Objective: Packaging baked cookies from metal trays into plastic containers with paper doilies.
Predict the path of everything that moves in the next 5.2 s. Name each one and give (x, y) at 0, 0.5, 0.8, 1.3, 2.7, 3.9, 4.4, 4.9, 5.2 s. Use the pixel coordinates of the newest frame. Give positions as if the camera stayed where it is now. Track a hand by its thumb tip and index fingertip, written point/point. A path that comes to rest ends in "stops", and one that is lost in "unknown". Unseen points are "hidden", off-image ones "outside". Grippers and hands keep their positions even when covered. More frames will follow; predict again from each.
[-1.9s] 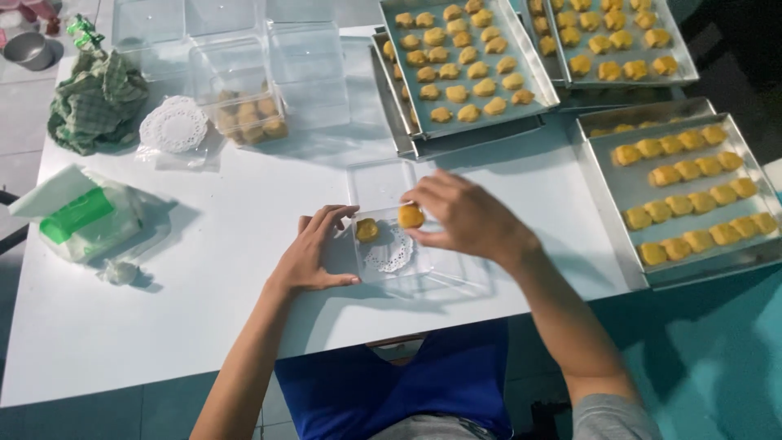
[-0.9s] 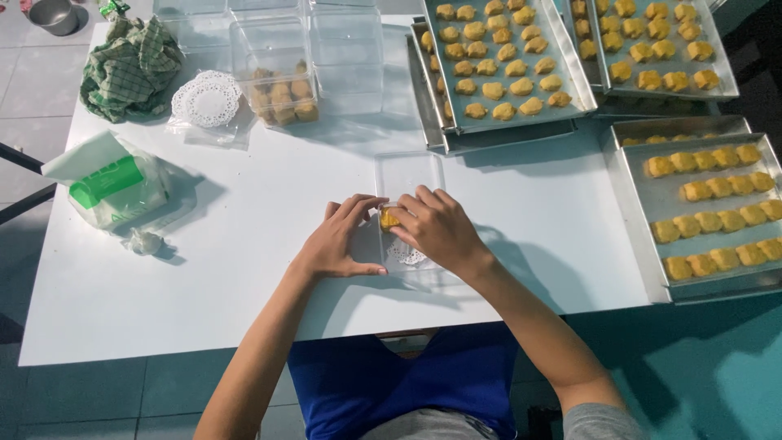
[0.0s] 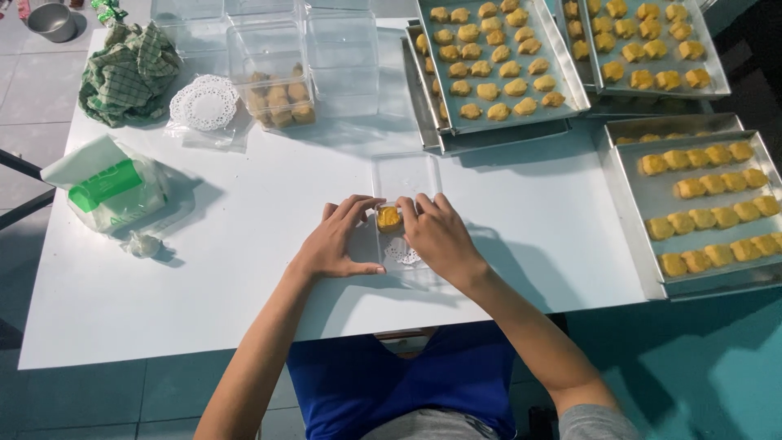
right hand: (408, 233)/(404, 206) (401, 237)/(401, 207) (395, 236)/(401, 209) (392, 239)/(397, 210) (404, 234)/(398, 179) (389, 236)/(399, 174) stops

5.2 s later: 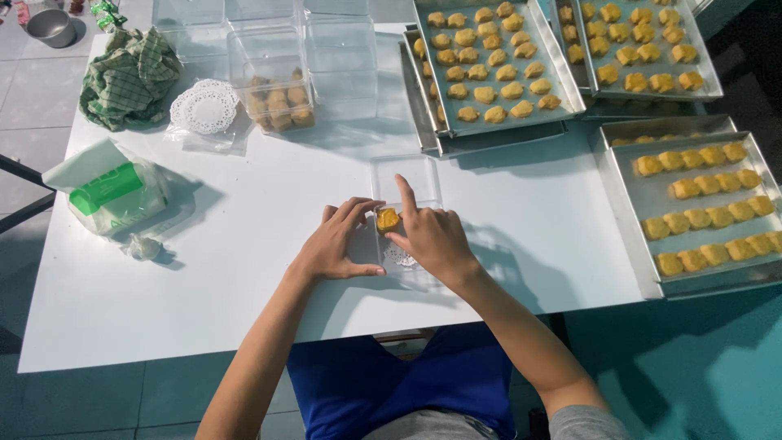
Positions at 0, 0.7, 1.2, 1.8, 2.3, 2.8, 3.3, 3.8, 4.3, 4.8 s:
yellow cookie: (648, 166) (648, 166) (648, 166) (654, 165) (649, 170) (534, 176) (405, 222) stops
right hand: (392, 239)/(399, 176) (390, 239)/(396, 175) (508, 194)/(518, 161) (642, 174)/(661, 163) (633, 175)/(656, 165) (534, 202)/(533, 167) (416, 236)/(413, 221) (419, 228)/(414, 222) stops

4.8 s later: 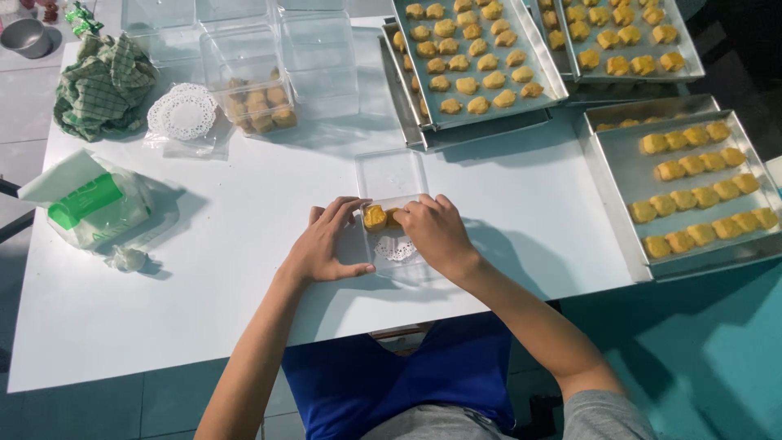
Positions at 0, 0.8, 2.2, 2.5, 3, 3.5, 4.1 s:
right hand: (409, 224)/(402, 220) (401, 233)/(400, 217) (385, 236)/(395, 219) (380, 234)/(396, 220) (376, 233)/(394, 219) (371, 232)/(391, 216) (400, 232)/(407, 223)

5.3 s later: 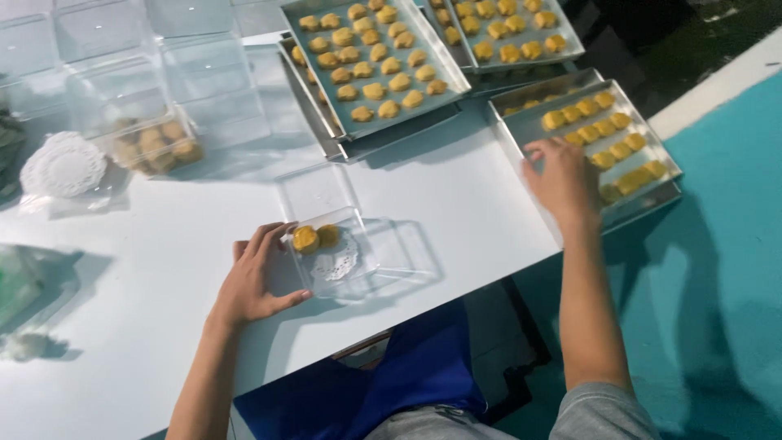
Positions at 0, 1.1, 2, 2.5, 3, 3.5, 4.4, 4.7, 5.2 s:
yellow cookie: hidden (550, 173) (546, 173) (549, 159) (346, 225) (321, 234) stops
right hand: (528, 168)/(527, 153) (548, 190)/(552, 166) (552, 190)/(539, 159) (547, 169)/(554, 152) (352, 238)/(340, 215) (336, 243)/(327, 227) (329, 245)/(321, 225) (331, 243)/(326, 224) (332, 243)/(329, 223)

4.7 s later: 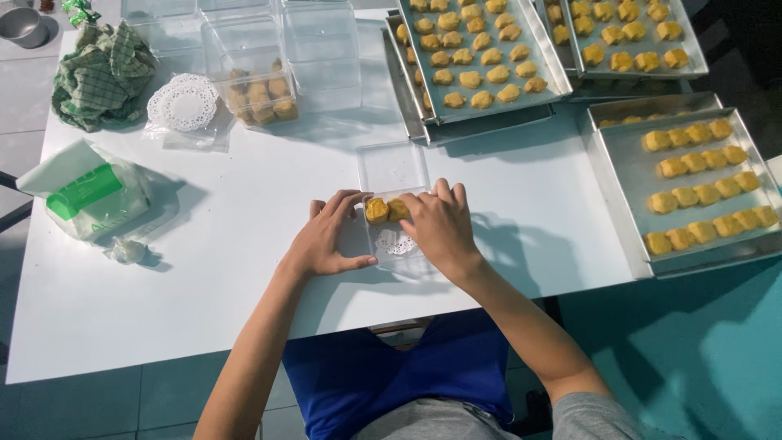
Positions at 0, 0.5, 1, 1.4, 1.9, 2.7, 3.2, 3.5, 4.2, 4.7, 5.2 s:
yellow cookie: (670, 169) (670, 169) (670, 169) (670, 169) (674, 170) (651, 171) (653, 169) (654, 169) (405, 205) (398, 206) (397, 206)
right hand: (404, 221)/(403, 202) (404, 221)/(406, 202) (407, 222)/(408, 203) (505, 166)/(508, 152) (690, 172)/(689, 165) (644, 176)/(663, 164) (657, 179)/(656, 151) (644, 173)/(662, 160) (415, 215)/(406, 196) (408, 215)/(399, 196) (405, 218)/(398, 198)

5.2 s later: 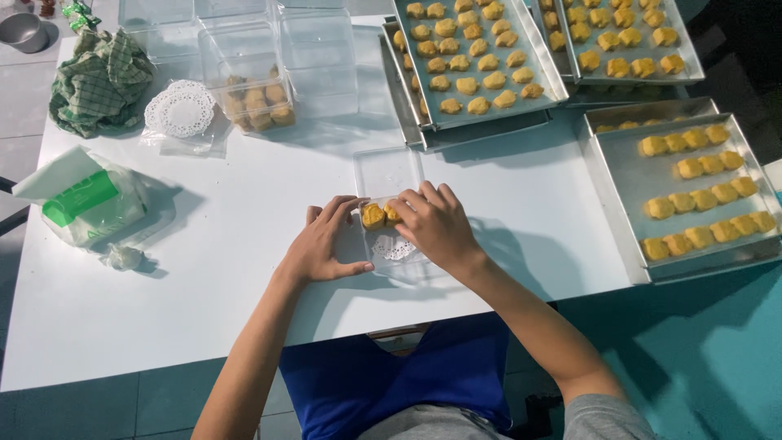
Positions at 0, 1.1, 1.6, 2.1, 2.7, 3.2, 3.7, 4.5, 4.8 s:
metal tray with four rows of cookies: (688, 188) (688, 188) (688, 188) (688, 188) (688, 188) (688, 188) (688, 188) (699, 199) (695, 199)
right hand: (401, 225)/(394, 205) (382, 227)/(387, 212) (402, 224)/(400, 203) (402, 220)/(401, 205) (420, 227)/(416, 199) (542, 171)/(542, 155) (660, 213)/(676, 203) (638, 213)/(653, 195) (669, 205)/(679, 198)

